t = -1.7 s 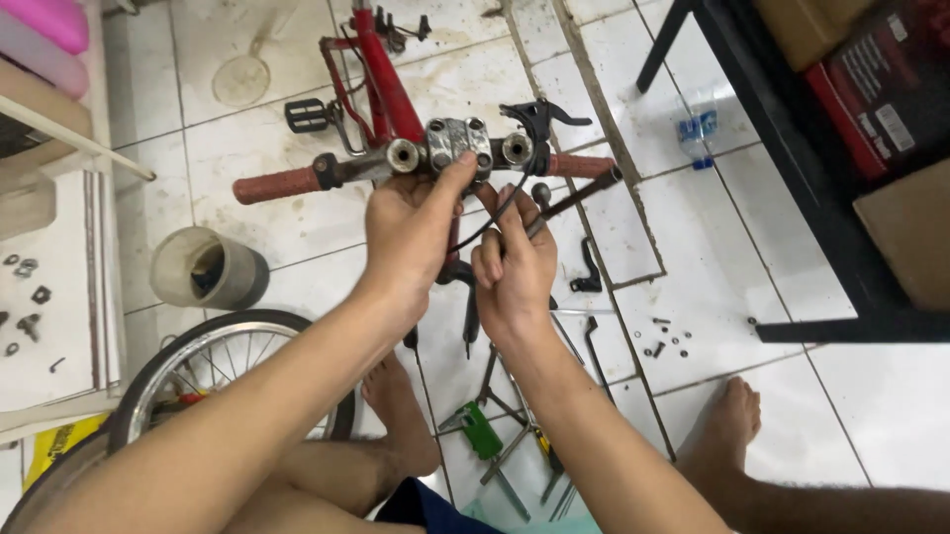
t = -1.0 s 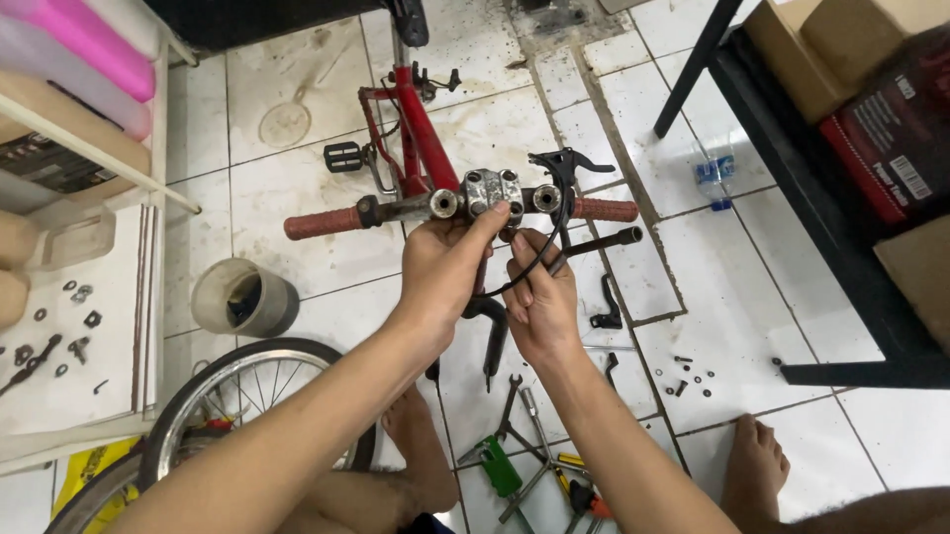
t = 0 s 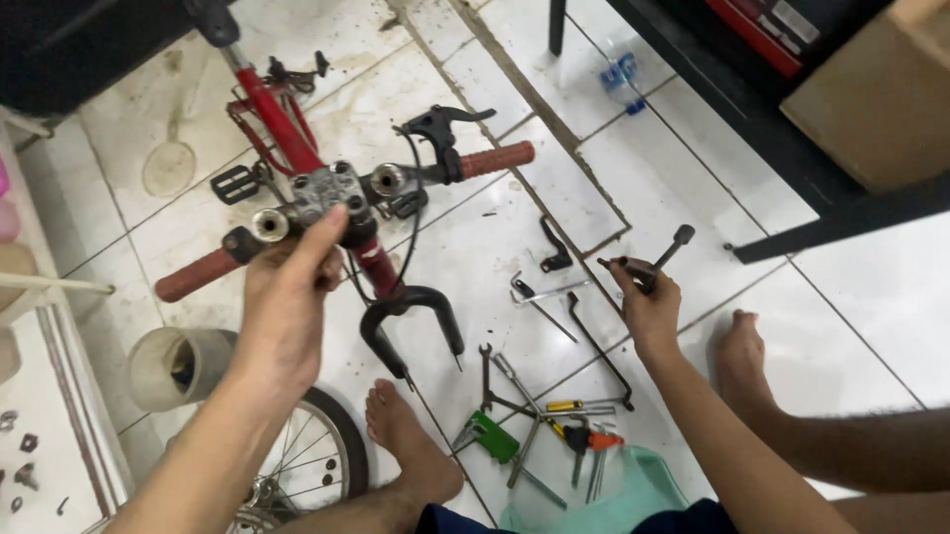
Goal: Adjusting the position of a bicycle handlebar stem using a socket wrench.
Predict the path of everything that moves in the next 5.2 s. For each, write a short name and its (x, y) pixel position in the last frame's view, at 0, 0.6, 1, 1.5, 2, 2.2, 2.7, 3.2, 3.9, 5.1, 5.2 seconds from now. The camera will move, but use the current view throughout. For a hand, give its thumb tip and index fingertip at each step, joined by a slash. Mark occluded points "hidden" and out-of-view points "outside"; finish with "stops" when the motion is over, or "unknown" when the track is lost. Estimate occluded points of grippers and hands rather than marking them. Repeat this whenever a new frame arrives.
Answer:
Y-shaped socket wrench: (650, 271) (705, 303) (709, 299) (706, 268) (703, 264) (695, 277) (689, 325) (693, 331) (702, 315) (678, 320) (692, 322)
bicycle handlebar with red grips and stem: (328, 196) (335, 194) (313, 200) (311, 200) (306, 204) (310, 200) (323, 196) (315, 205) (320, 202) stops
small dark bolt: (604, 263) (653, 295) stops
left hand: (345, 200)/(332, 242) (327, 220)/(324, 243) (300, 229)/(293, 268) (286, 257)/(284, 279) (285, 262)/(285, 281) (295, 242)/(298, 267) (310, 227)/(313, 255) (296, 248)/(297, 262) (294, 258)/(299, 261) (315, 230)/(311, 271) (310, 230)/(307, 273)
right hand: (611, 265)/(615, 264) (674, 295)/(681, 293) (679, 286)/(687, 288) (710, 279)/(708, 244) (702, 255)/(702, 259) (689, 277)/(685, 270) (684, 318)/(673, 316) (676, 321)/(677, 324) (673, 296)/(683, 305) (655, 309)/(659, 306) (667, 307)/(673, 304)

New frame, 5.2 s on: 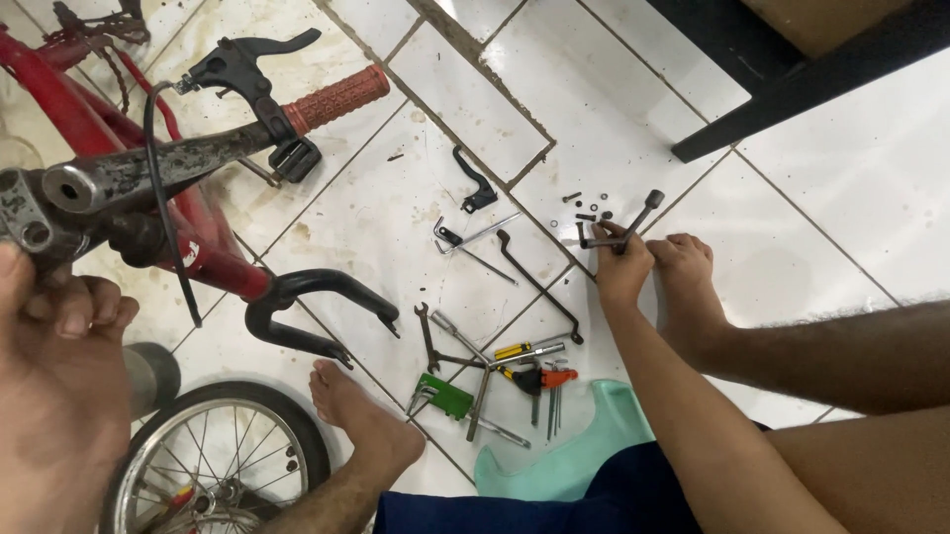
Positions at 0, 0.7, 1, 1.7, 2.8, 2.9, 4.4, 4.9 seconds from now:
Y-shaped socket wrench: (622, 240) (637, 229) (634, 229) (625, 212) outside outside outside outside
bicycle handlebar with red grips and stem: (24, 212) (17, 211) (14, 212) outside outside outside outside outside
left hand: (12, 257)/(38, 314) (1, 254)/(32, 312) (7, 253)/(33, 296) (5, 251)/(16, 285) outside outside (10, 302)/outside outside
right hand: (593, 228)/(601, 223) (610, 217)/(615, 211) (613, 213)/(614, 214) (617, 194)/(600, 198) outside outside outside outside

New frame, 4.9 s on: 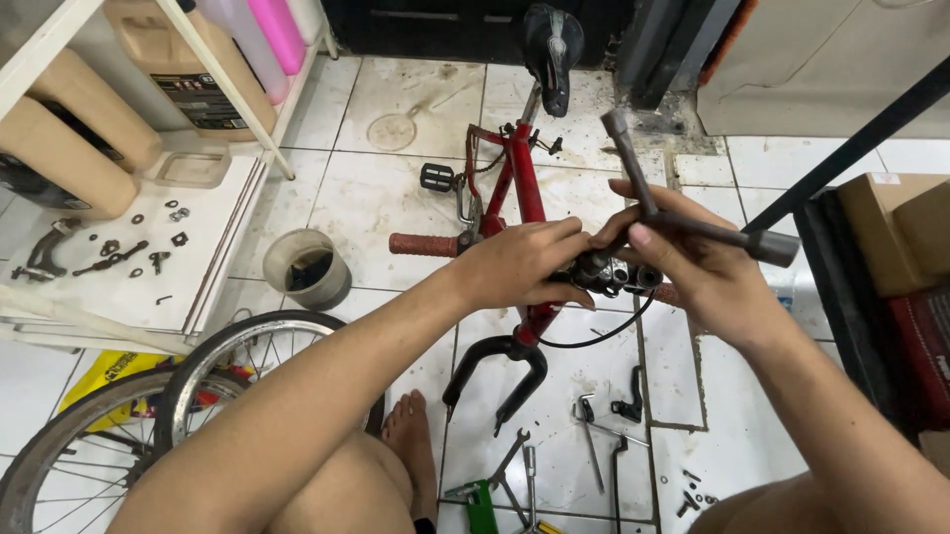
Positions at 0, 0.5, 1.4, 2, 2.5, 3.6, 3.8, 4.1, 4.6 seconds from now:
Y-shaped socket wrench: (652, 215) (624, 214) (644, 213) (629, 220) (705, 178) (685, 206) (659, 211) (651, 214) (657, 209)
right hand: (629, 237)/(610, 184) (593, 244)/(607, 221) (594, 242)/(588, 213) (593, 256)/(597, 225) (639, 216)/(650, 196) (642, 233)/(657, 214) (623, 244)/(636, 225) (609, 242)/(621, 222) (607, 239)/(616, 229)

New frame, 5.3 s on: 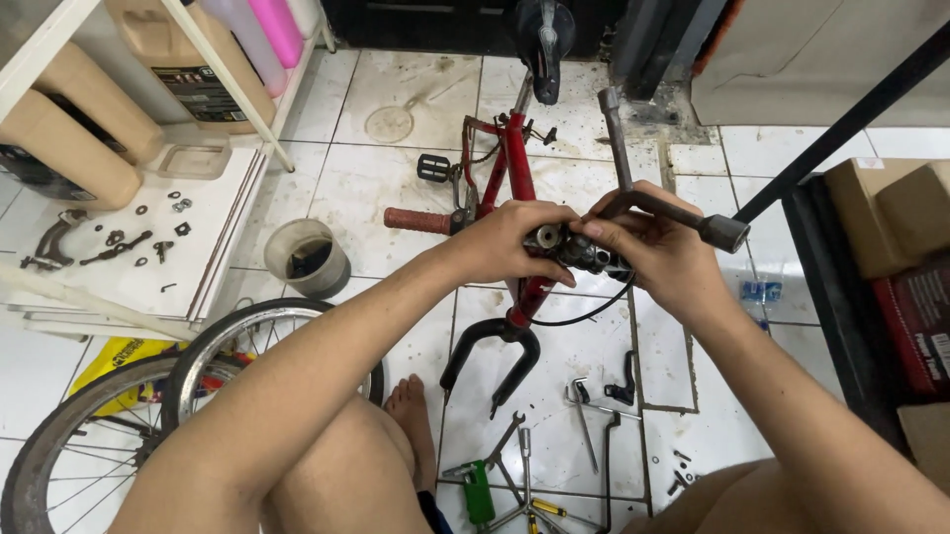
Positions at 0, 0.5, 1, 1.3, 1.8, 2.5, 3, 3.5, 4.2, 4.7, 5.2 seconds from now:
Y-shaped socket wrench: (628, 194) (625, 197) (641, 179) (645, 180) (617, 199) (621, 190) (630, 190) (635, 205) (647, 214) (646, 206) (640, 189)
left hand: (571, 290)/(583, 231) (572, 289)/(580, 234) (569, 284)/(579, 231) (569, 282)/(579, 231) (571, 293)/(588, 215) (645, 220)/(689, 165) (619, 244)/(664, 218) (566, 288)/(553, 173) (567, 278)/(567, 226) (569, 279)/(578, 217) (568, 278)/(574, 235)
right hand: (576, 234)/(591, 214) (574, 223)/(600, 213) (592, 204)/(610, 189) (599, 200)/(611, 189) (580, 227)/(590, 208) (602, 229)/(586, 213) (597, 244)/(603, 208) (586, 219)/(594, 206) (592, 218)/(625, 204) (588, 216)/(615, 191) (601, 202)/(626, 188)

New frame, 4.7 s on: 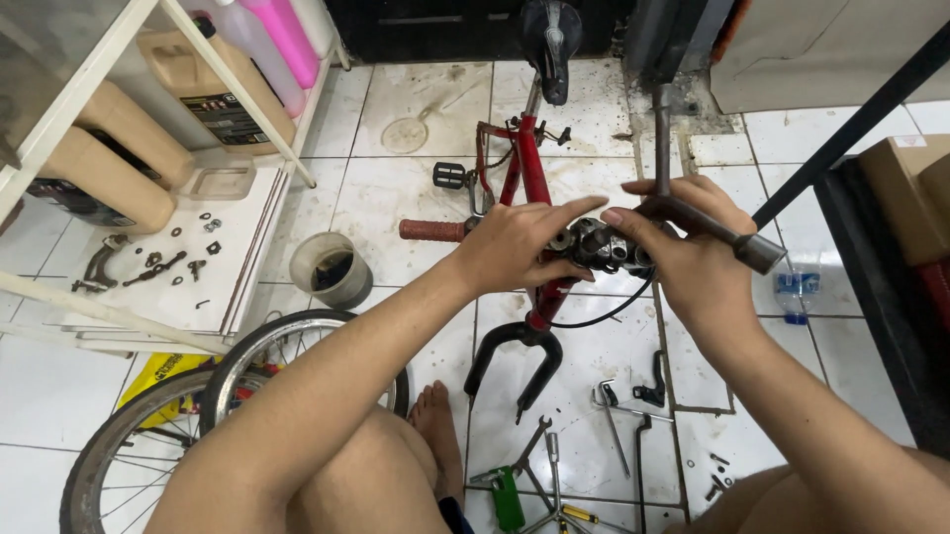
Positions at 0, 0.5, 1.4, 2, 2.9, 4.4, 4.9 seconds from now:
Y-shaped socket wrench: (662, 199) (655, 182) (624, 180) (644, 175) (653, 164) (688, 179) (677, 175)
left hand: (587, 278)/(593, 214) (585, 277)/(590, 233) (590, 274)/(585, 232) (590, 272)/(588, 229) stops
right hand: (602, 213)/(629, 186) (615, 198)/(640, 182) (608, 196)/(604, 182) (612, 194)/(628, 160) (622, 192)/(630, 169) (645, 178)/(645, 188) (601, 230)/(658, 200)

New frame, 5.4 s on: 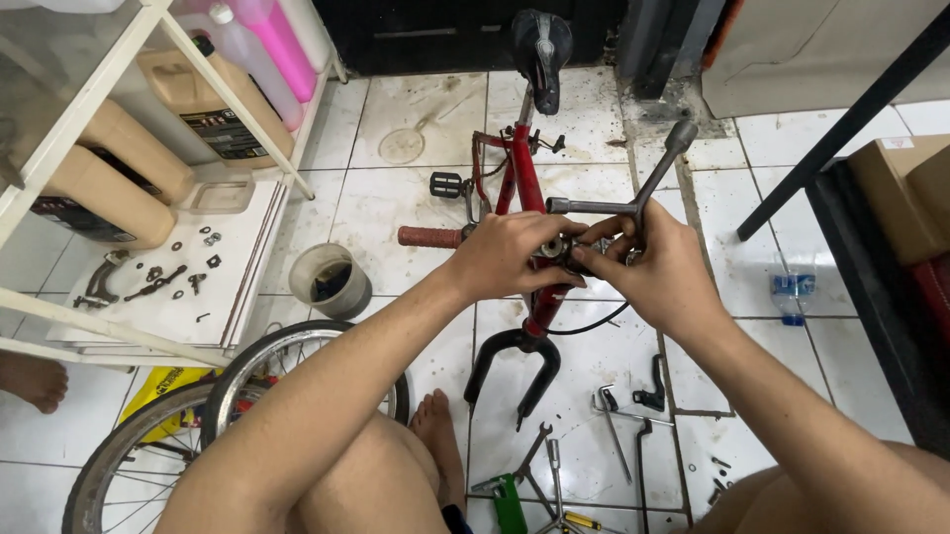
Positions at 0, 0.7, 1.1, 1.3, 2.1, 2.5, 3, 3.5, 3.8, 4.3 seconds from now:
Y-shaped socket wrench: (637, 208) (709, 240) (723, 319) (764, 385) outside (813, 520) (800, 507) (807, 503) (777, 485) (675, 466)
bicycle handlebar with red grips and stem: (589, 255) (592, 252) (598, 255) (601, 256) (580, 245) (519, 224) (527, 232) (513, 226) (530, 231) (582, 249)
left hand: (579, 284)/(577, 232) (583, 283)/(582, 233) (586, 282)/(588, 237) (591, 284)/(595, 239) (565, 279)/(575, 231) (506, 260)/(473, 274) (519, 264)/(526, 244) (504, 263)/(499, 251) (520, 268)/(512, 236) (572, 282)/(579, 230)
right hand: (579, 256)/(621, 237) (629, 271)/(662, 258) (647, 323)/(686, 326) (700, 368)/(745, 399) (769, 500)/(790, 524) (769, 496)/(796, 522) (761, 490)/(788, 517) (785, 494)/(778, 504) (767, 479)/(759, 494) (670, 471)/(670, 476)

